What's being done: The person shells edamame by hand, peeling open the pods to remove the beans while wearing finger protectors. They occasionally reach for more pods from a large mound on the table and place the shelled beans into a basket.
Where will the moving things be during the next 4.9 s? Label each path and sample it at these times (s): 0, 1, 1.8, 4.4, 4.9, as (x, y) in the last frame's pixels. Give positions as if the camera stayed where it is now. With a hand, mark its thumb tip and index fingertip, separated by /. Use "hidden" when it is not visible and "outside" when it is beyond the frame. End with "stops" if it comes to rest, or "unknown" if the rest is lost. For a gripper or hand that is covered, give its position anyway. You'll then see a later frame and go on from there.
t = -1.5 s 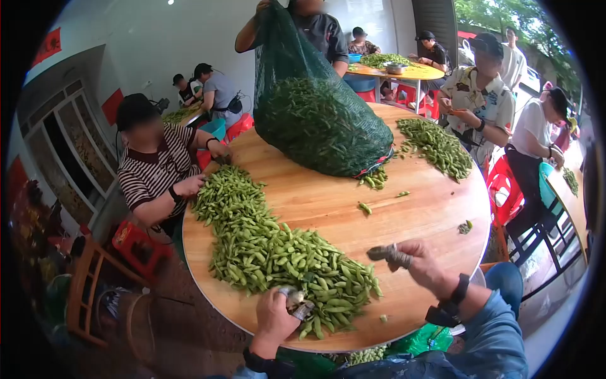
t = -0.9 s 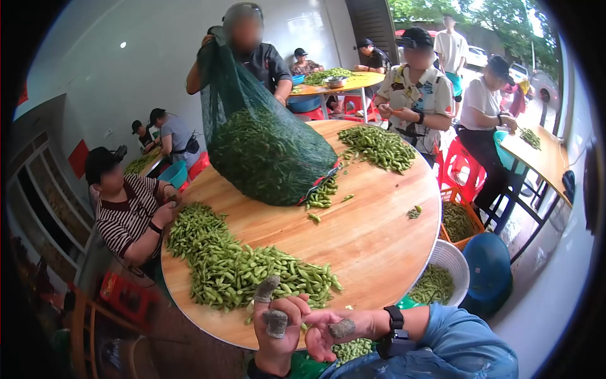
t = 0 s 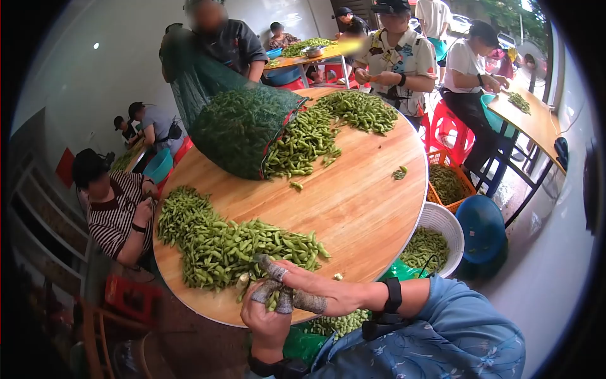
left hand: (287, 288)/(277, 286) (279, 279)/(274, 275) (264, 286)/(237, 247) unknown
right hand: (293, 302)/(272, 266) (290, 298)/(273, 271) (320, 257)/(260, 267) unknown

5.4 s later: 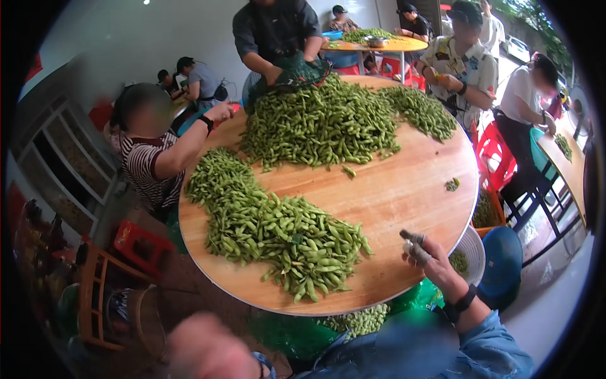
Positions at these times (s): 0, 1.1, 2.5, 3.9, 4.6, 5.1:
small pale white chunk: (408, 248) hidden (388, 257) hidden hidden hidden
left hand: outside/(220, 367) (324, 265)/(325, 260) (319, 258)/(324, 255) (349, 271)/(351, 269) (353, 286)/(355, 289) (358, 289)/(358, 289)
right hand: (407, 250)/(405, 233) (479, 323)/(487, 311) (395, 260)/(390, 245) (365, 276)/(358, 260) (378, 285)/(365, 277) (379, 286)/(367, 283)

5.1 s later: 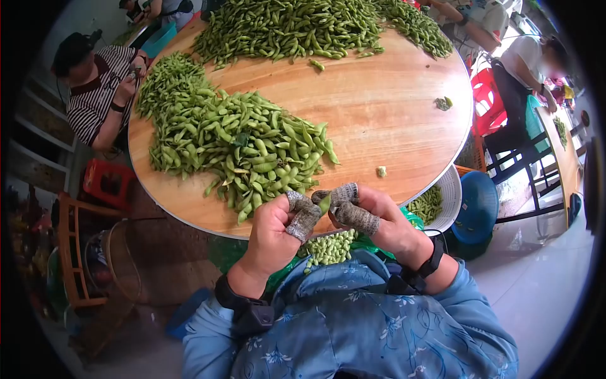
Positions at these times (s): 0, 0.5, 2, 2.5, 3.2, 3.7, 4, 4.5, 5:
green edamame pod: (324, 204) (324, 202) (323, 229) hidden hidden hidden hidden hidden hidden
green edamame pod: hidden hidden hidden hidden (297, 178) (317, 191) (321, 194) (318, 194) (316, 203)
left hand: (315, 212)/(315, 212) (314, 211)/(314, 207) (311, 236)/(320, 230) (325, 262)/(327, 248) (270, 175)/(276, 170) (306, 210)/(314, 201) (308, 213)/(312, 205) (316, 213)/(303, 208) (297, 199)/(310, 205)
right hand: (345, 211)/(328, 205) (335, 206)/(332, 209) (338, 243)/(339, 231) (411, 235)/(407, 227) (332, 212)/(316, 188) (337, 203)/(324, 200) (336, 205)/(328, 205) (330, 199)/(326, 201) (330, 212)/(323, 207)

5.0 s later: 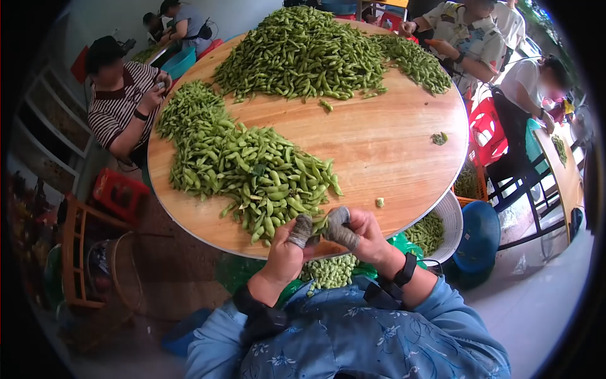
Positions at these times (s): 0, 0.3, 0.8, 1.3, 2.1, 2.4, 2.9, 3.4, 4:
green edamame pod: (320, 226) (326, 224) (322, 231) (332, 232) (316, 244) (321, 247) (333, 251) hidden hidden
left hand: (304, 222)/(315, 227) (319, 231)/(327, 235) (323, 236)/(329, 235) (310, 241)/(314, 233) (314, 244)/(317, 235) (323, 256)/(327, 241) (328, 268)/(338, 254) (323, 202)/(326, 196) (319, 182)/(321, 182)
right hand: (332, 233)/(326, 229) (335, 232)/(330, 231) (333, 241)/(330, 237) (340, 236)/(340, 236) (338, 260)/(336, 250) (343, 260)/(346, 253) (345, 258)/(341, 252) (421, 218)/(420, 202) (335, 195)/(338, 189)

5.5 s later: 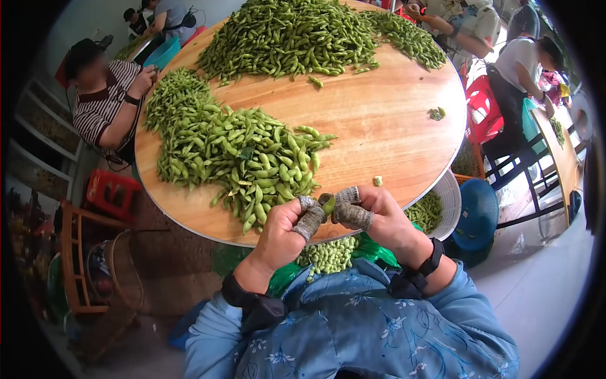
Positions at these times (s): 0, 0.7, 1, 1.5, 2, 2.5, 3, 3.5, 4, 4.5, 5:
green edamame pod: (329, 205) (327, 208) (323, 207) (316, 212) (313, 212) (313, 215) (310, 222) hidden hidden hidden hidden
left hand: (318, 214)/(325, 215) (317, 218)/(318, 212) (320, 221)/(314, 210) (308, 210)/(317, 208) (315, 220)/(319, 215) (313, 220)/(313, 209) (308, 231)/(319, 221) (312, 208)/(308, 201) (303, 172)/(301, 167) (307, 178)/(304, 174) (303, 182)/(300, 176)
right hand: (340, 212)/(331, 208) (339, 210)/(334, 215) (332, 208)/(328, 209) (328, 224)/(322, 220) (325, 213)/(325, 217) (324, 214)/(324, 215) (325, 232)/(327, 229) (461, 201)/(466, 196) (359, 209)/(345, 192) (371, 201)/(369, 182) (343, 208)/(339, 185)

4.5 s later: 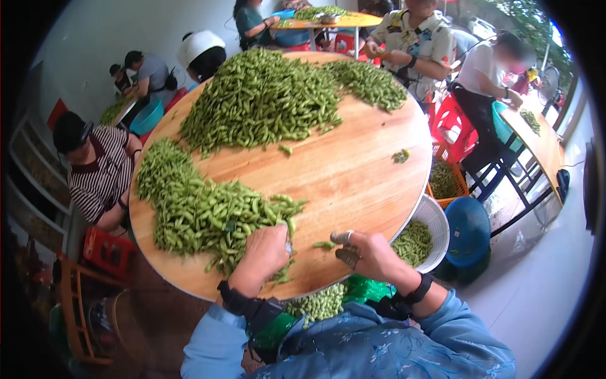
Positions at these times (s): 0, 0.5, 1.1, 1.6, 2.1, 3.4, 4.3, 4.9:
left hand: (284, 242)/(281, 239) (282, 246)/(278, 241) (254, 243)/(252, 242) (261, 257)/(264, 245) (277, 263)/(285, 253) (292, 277)/(297, 272) (287, 278)/(280, 272) (286, 284)/(286, 282)
right hand: (341, 255)/(337, 239) (316, 265)/(311, 245) (297, 272)/(292, 249) (323, 254)/(316, 243) (300, 271)/(290, 251) (299, 269)/(293, 262) (294, 269)/(293, 271) (298, 270)/(298, 272)

